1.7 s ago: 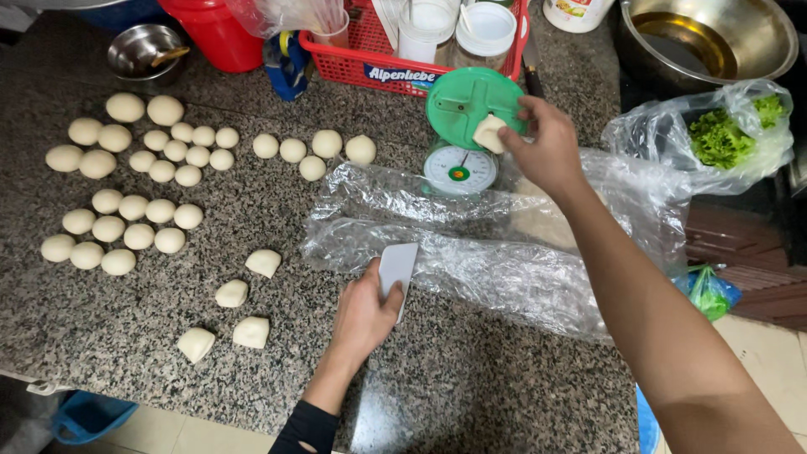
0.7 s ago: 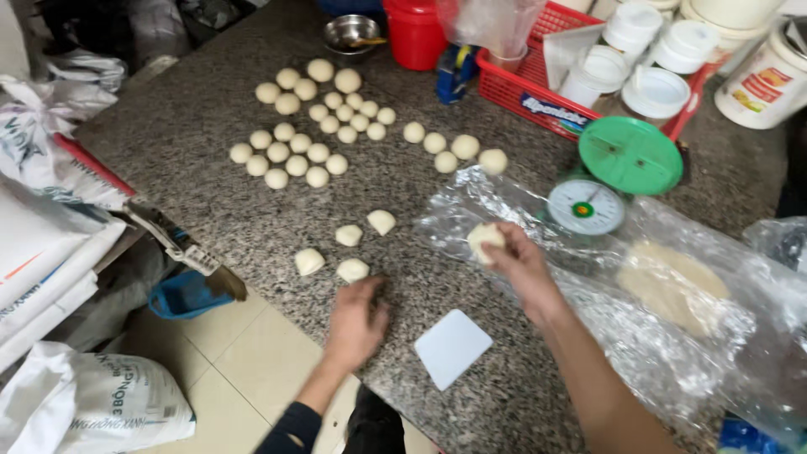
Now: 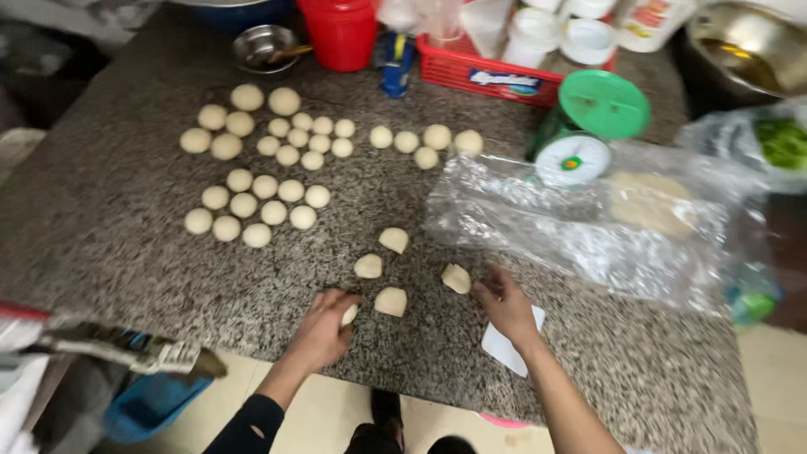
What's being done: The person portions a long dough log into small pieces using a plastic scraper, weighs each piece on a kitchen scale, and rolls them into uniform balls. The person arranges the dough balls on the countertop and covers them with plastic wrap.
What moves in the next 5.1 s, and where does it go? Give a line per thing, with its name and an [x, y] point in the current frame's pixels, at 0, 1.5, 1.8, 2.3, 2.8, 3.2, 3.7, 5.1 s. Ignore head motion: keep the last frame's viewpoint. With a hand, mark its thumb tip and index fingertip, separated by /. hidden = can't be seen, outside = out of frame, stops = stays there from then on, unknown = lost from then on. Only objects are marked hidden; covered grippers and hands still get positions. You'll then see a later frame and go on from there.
small dough piece: [345, 314] hidden hidden [310, 322] [318, 305] [308, 320] [316, 299] [312, 290]
left hand: [346, 334]/[359, 302] [343, 311]/[339, 303] [319, 340]/[317, 335] [325, 322]/[319, 318] [337, 308]/[330, 304] [322, 325]/[316, 319] [330, 304]/[325, 298] [327, 297]/[323, 290]
right hand: [479, 289]/[489, 268] [402, 330]/[420, 317] [402, 324]/[416, 312] stops

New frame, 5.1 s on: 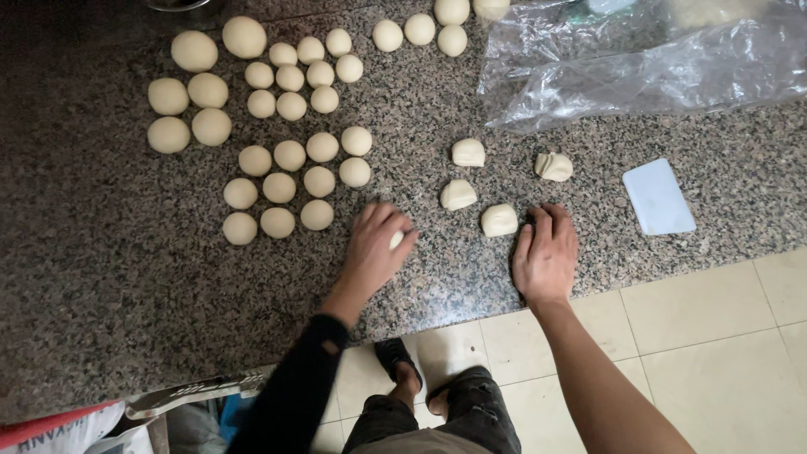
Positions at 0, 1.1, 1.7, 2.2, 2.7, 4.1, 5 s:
small dough piece: [393, 238] hidden [365, 267] [348, 216] [351, 202] stops
small dough piece: [499, 219] [499, 219] [488, 227] [489, 246] hidden hidden hidden
left hand: [420, 238]/[409, 233] [421, 294]/[412, 280] [373, 281]/[371, 247] [371, 229]/[350, 187] [465, 261]/[453, 258] [451, 259]/[439, 259] [449, 263]/[435, 263]
right hand: [528, 227]/[533, 210] [532, 225]/[537, 209] [488, 226]/[496, 198] [485, 243]/[493, 225] [494, 230]/[511, 199] stops

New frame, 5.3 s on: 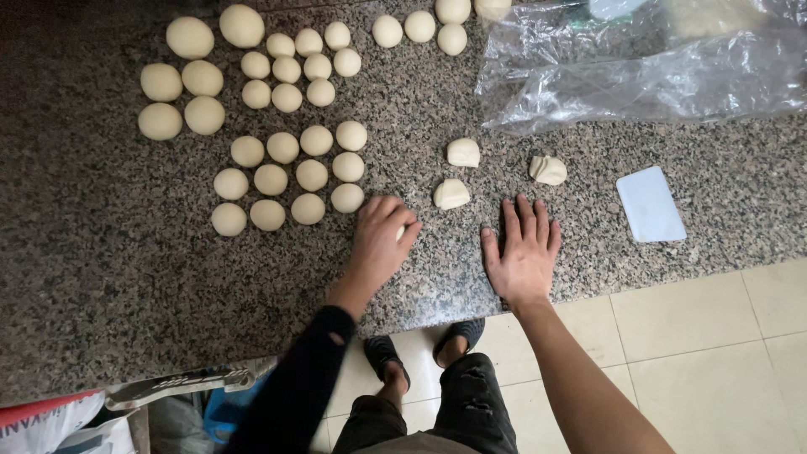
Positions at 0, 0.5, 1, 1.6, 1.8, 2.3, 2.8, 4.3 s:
small dough piece: [398, 232] hidden hidden [390, 281] [386, 246] hidden hidden [226, 262]
left hand: [425, 230]/[414, 226] [429, 234]/[419, 235] [428, 250]/[416, 249] [412, 283]/[400, 275] [413, 242]/[401, 238] [414, 262]/[399, 257] [404, 293]/[390, 274] [336, 260]/[317, 230]
right hand: [487, 230]/[509, 200] [487, 230]/[509, 200] [488, 230]/[509, 200] [487, 226]/[508, 195] [488, 227]/[509, 197] [489, 224]/[510, 195] [475, 232]/[489, 208] [443, 191]/[458, 177]

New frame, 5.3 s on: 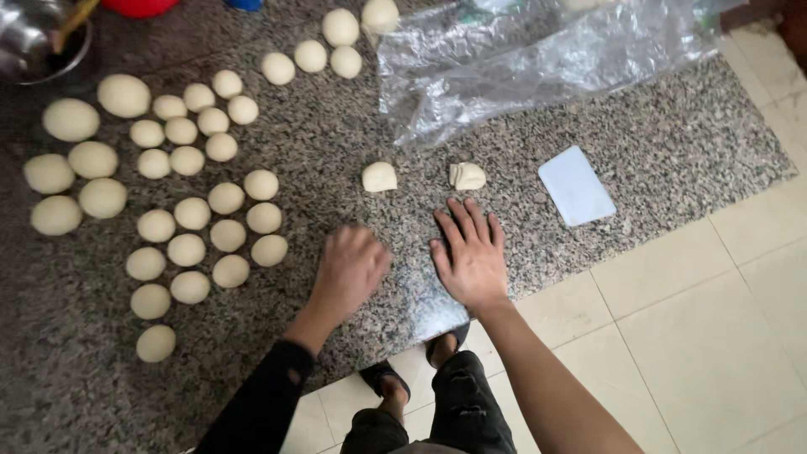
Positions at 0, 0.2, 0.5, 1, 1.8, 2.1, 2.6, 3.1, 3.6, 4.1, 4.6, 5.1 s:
small dough piece: hidden hidden hidden [363, 242] [362, 262] [359, 257] [355, 257] [353, 262] [357, 266] [345, 252] hidden hidden
left hand: [389, 263]/[378, 259] [410, 256]/[395, 257] [386, 237]/[375, 238] [390, 234]/[377, 238] [394, 256]/[376, 242] [387, 250]/[364, 228] [381, 250]/[359, 225] [369, 249]/[358, 227] [360, 230]/[353, 233] [370, 242]/[359, 245] [385, 234]/[373, 241] [395, 249]/[381, 251]
right hand: [434, 244]/[440, 213] [434, 243]/[440, 212] [435, 243]/[441, 212] [438, 242]/[444, 211] [485, 198]/[492, 193] [481, 190]/[485, 193] [516, 210]/[517, 219] [634, 305]/[641, 289] [448, 245]/[459, 218] [425, 251]/[442, 214] stops

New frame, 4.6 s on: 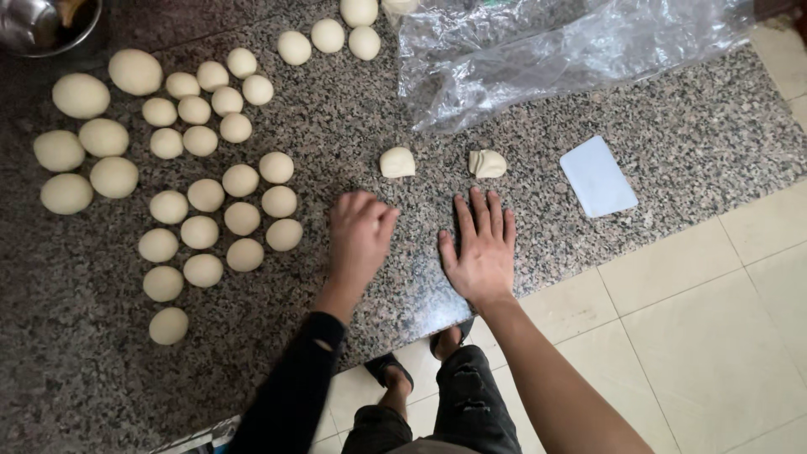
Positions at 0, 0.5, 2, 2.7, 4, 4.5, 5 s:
small dough piece: hidden hidden hidden [364, 258] [353, 284] [353, 315] [223, 294]
left hand: [400, 216]/[387, 222] [409, 230]/[395, 233] [403, 299]/[388, 294] [389, 251]/[375, 247] [377, 284]/[360, 271] [370, 316]/[354, 293] [238, 301]/[194, 280]
right hand: [444, 232]/[462, 194] [445, 231]/[463, 194] [450, 228]/[466, 192] [449, 228]/[466, 192] [451, 226]/[466, 189] [447, 229]/[459, 196] [400, 245]/[424, 204]

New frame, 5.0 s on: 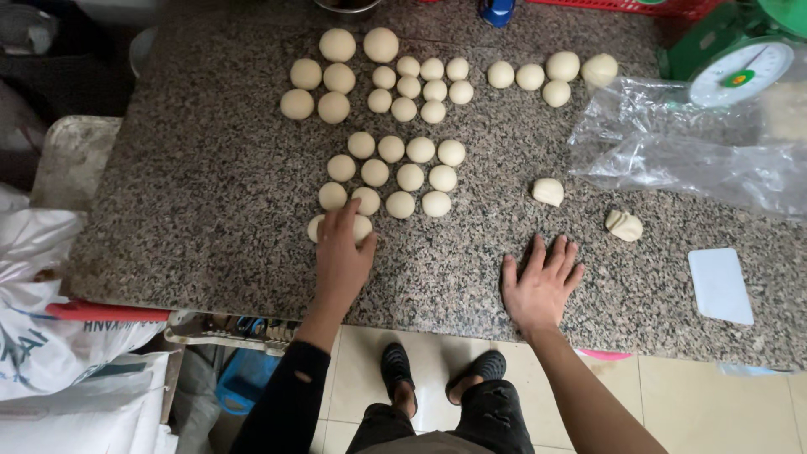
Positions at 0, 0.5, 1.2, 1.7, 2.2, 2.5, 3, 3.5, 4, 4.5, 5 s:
small dough piece: [359, 228] [357, 231] [344, 235] stops
small dough piece: [547, 192] [547, 192] [525, 194] [532, 260] [507, 235] hidden hidden hidden [493, 262] [497, 249] [499, 241]
left hand: [375, 236]/[357, 204] [369, 238]/[355, 199] [451, 250]/[448, 216] [532, 250]/[530, 238] [525, 240]/[513, 239] [525, 286]/[513, 282] [517, 287]/[506, 280] [514, 283]/[505, 276] [511, 266]/[502, 263] [517, 254]/[506, 250] [521, 249]/[510, 244]
right hand: [509, 260]/[541, 237] [508, 259]/[543, 235] [518, 200]/[527, 190] [566, 264]/[582, 247] [583, 268]/[600, 249] stops

